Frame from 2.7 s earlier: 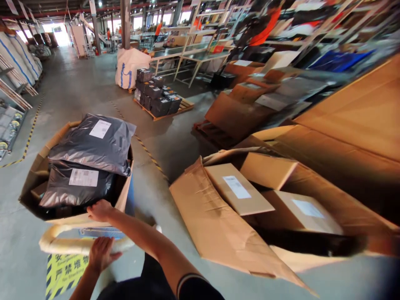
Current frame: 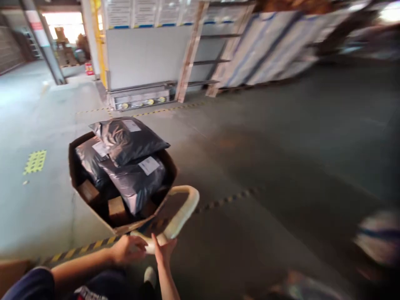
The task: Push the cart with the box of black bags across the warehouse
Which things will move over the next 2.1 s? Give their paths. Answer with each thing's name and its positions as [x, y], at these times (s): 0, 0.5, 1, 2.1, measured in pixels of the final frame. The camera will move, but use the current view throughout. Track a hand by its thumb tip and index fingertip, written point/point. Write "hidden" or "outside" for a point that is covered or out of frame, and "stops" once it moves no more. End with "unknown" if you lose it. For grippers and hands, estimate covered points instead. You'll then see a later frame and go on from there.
blue platform cart with padded handle: [168, 218] [206, 193] [214, 194] [199, 174]
cardboard box of black bags: [122, 175] [159, 173] [168, 172] [151, 175]
left hand: [141, 251]/[147, 243] [87, 187]/[94, 173] [100, 171]/[101, 174] [91, 174]/[99, 164]

